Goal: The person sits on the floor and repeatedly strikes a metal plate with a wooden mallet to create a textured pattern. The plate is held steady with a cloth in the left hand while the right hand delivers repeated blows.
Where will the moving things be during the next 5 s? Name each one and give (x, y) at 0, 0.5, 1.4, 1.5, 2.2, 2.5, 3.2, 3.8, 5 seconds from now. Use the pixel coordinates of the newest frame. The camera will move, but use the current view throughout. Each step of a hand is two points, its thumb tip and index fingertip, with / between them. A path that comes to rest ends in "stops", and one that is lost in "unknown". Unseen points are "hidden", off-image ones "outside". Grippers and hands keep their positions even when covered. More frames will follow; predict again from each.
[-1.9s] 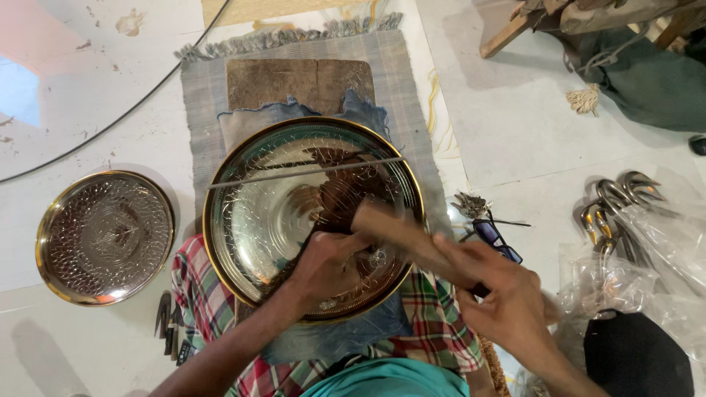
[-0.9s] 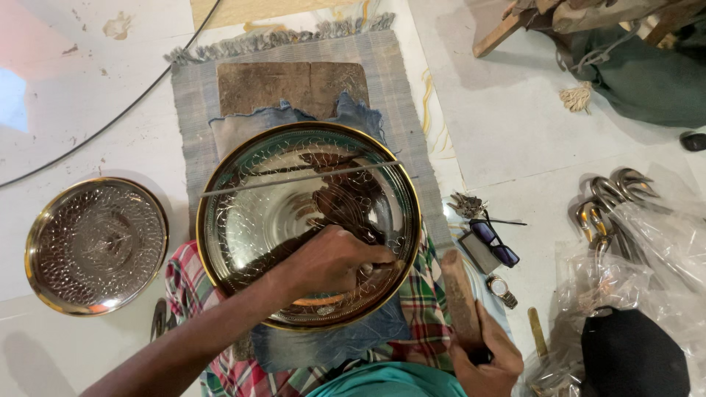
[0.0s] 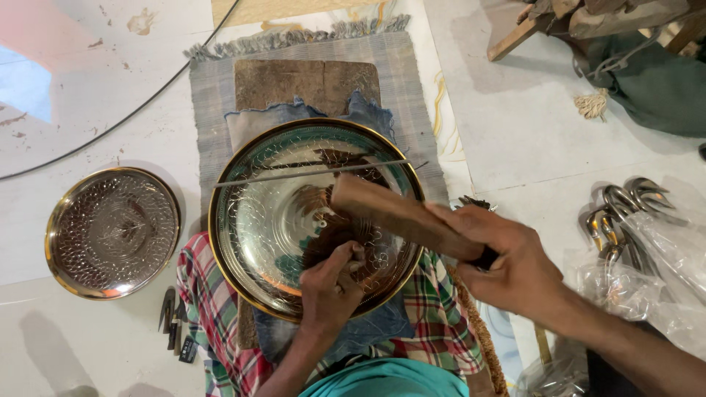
wooden mallet stick: (430, 228) (430, 223) (485, 272) (453, 290) (454, 325) (440, 275) (457, 250) (438, 225) (445, 277)
small metal chisel punch: (357, 256) (360, 251) (375, 257) (374, 263) (358, 249) (363, 259) (356, 272) (357, 261) (375, 273)
left hand: (342, 264)/(354, 243) (344, 255)/(360, 240) (371, 265)/(381, 253) (355, 264)/(388, 251) (361, 245)/(371, 241) (348, 262)/(366, 247) (349, 271)/(360, 251) (349, 275)/(359, 251) (363, 281)/(386, 267)
right hand: (457, 266)/(429, 197) (452, 260)/(431, 197) (485, 300)/(494, 241) (475, 329)/(466, 280) (447, 352)/(464, 307) (440, 306)/(445, 251) (485, 277)/(427, 228) (460, 248)/(404, 200) (475, 309)/(460, 263)

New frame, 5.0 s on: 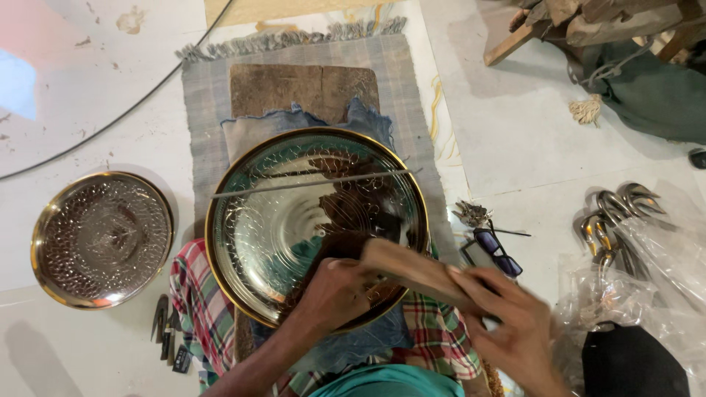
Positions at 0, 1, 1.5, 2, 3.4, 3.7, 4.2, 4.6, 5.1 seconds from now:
wooden mallet stick: (443, 285) (446, 324) (459, 225) (425, 281) (387, 272) (368, 252) (348, 252) (340, 245) (351, 267)
small metal chisel punch: (373, 280) (384, 260) (261, 276) (229, 216) (329, 287) (328, 283) (324, 280) (326, 281) (328, 293)
left hand: (360, 287)/(384, 273) (365, 264)/(390, 260) (264, 268)/(258, 262) (224, 205)/(231, 196) (320, 301)/(336, 269) (319, 301)/(323, 270) (317, 291)/(324, 271) (319, 298)/(326, 277) (321, 294)/(332, 275)
right hand: (474, 317)/(459, 270) (431, 335)/(443, 318) (434, 247)/(441, 234) (402, 289)/(417, 266) (433, 305)/(398, 252) (425, 288)/(374, 230) (394, 289)/(361, 234) (390, 278)/(340, 227) (402, 286)/(357, 245)

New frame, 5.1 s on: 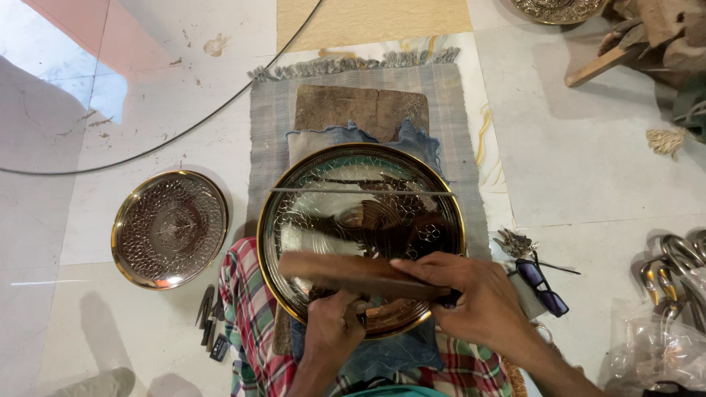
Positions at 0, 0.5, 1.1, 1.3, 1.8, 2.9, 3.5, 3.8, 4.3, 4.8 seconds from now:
wooden mallet stick: (386, 280) (405, 287) (457, 342) (456, 352) (449, 332) (391, 279) (363, 256) (377, 258) (424, 298) (454, 325)
small metal chisel punch: (360, 304) (365, 300) (395, 314) (394, 317) (371, 290) (358, 310) (360, 299) (363, 298) (371, 307) (393, 312)
left hand: (352, 304)/(365, 287) (355, 315)/(377, 286) (364, 305)/(408, 312) (369, 314)/(406, 321) (370, 303)/(382, 289) (351, 313)/(359, 294) (355, 318)/(360, 303) (354, 318)/(365, 297) (361, 318)/(388, 299) (373, 320)/(408, 311)
right hand: (435, 306)/(394, 258) (450, 327)/(427, 274) (443, 375)/(455, 330) (436, 381)/(448, 336) (442, 367)/(464, 325) (446, 301)/(388, 249) (420, 297)/(365, 241) (432, 301)/(390, 238) (463, 338)/(446, 282) (463, 364)/(465, 321)

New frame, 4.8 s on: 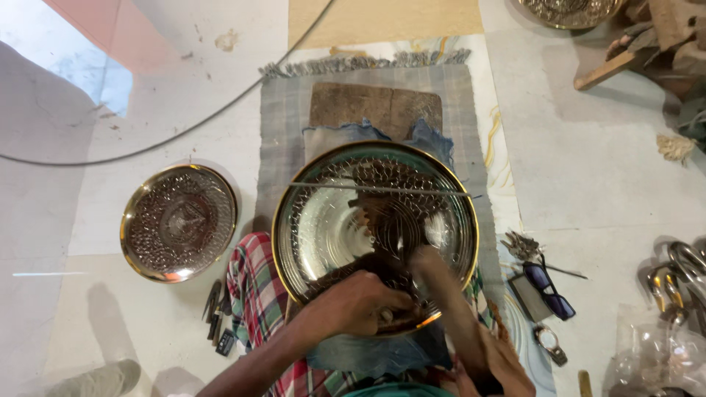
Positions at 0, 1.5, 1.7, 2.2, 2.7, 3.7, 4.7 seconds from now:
wooden mallet stick: (459, 325) (407, 279) (411, 272) (387, 267) (393, 275) (579, 351) (466, 313)
small metal chisel punch: (399, 310) (371, 308) (368, 308) (362, 300) (368, 312) (223, 312) (409, 263)
left hand: (379, 318)/(414, 309) (369, 313)/(374, 295) (371, 309)/(369, 295) (371, 313)/(368, 294) (377, 312)/(376, 295) (237, 301)/(227, 295) (389, 265)/(428, 264)
right hand: (467, 365)/(470, 322) (461, 303)/(410, 252) (454, 285)/(398, 245) (427, 294)/(378, 250) (425, 286)/(369, 246) (476, 323)/(487, 311) (443, 346)/(471, 312)

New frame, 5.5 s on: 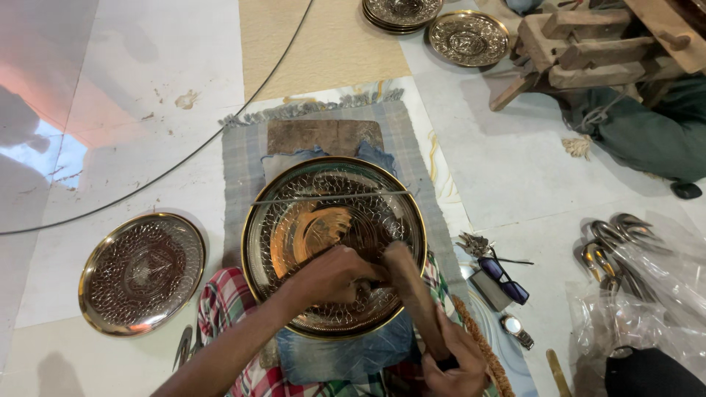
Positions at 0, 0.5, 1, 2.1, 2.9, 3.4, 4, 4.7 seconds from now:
wooden mallet stick: (420, 309) (421, 264) (381, 265) (409, 270) (406, 261) (374, 269) (415, 298) (437, 283)
small metal chisel punch: (375, 282) (364, 277) (346, 291) (359, 281) (359, 282) (337, 299) (362, 283) (372, 291)
left hand: (348, 282)/(387, 281) (345, 288)/(371, 267) (343, 300)/(341, 272) (348, 292)/(363, 273) (344, 296)/(363, 271) (335, 301)/(336, 279) (345, 297)/(367, 277) (356, 296)/(382, 283)
right hand: (428, 353)/(438, 308) (438, 311)/(438, 260) (440, 290)/(375, 255) (440, 314)/(429, 255) (433, 303)/(419, 243) (427, 288)/(359, 254) (416, 344)/(431, 298) (436, 318)/(460, 275)

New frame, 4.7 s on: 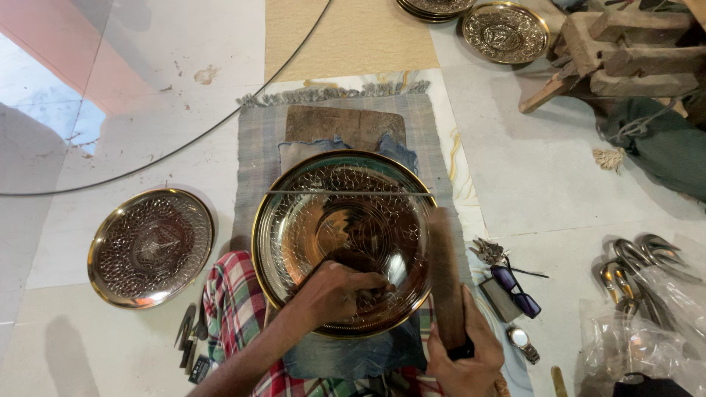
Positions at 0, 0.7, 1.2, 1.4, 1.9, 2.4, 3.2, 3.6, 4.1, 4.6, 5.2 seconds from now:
wooden mallet stick: (447, 289) (437, 333) (376, 268) (364, 261) (375, 263) (381, 250) (386, 265) (412, 286) (427, 332) (439, 298) (408, 278)
small metal chisel punch: (378, 289) (352, 264) (342, 281) (342, 289) (348, 297) (349, 281) (355, 290) (367, 291) (376, 301) (355, 279) (354, 287)
left hand: (362, 292)/(389, 282) (353, 265)/(364, 251) (341, 302)/(337, 273) (346, 304)/(340, 275) (346, 309)/(351, 275) (346, 309)/(343, 273) (350, 304)/(365, 275) (371, 301)/(384, 281) (373, 312)/(393, 309) (345, 287)/(361, 273) (345, 290)/(360, 268)
right hand: (442, 324)/(471, 284) (426, 364)/(446, 325) (403, 309)/(390, 250) (410, 295)/(369, 238) (408, 287)/(359, 244) (417, 281)/(388, 232) (424, 295)/(388, 247) (437, 334)/(433, 282) (439, 361)/(449, 323) (433, 339)/(451, 296) (446, 321)/(425, 269)

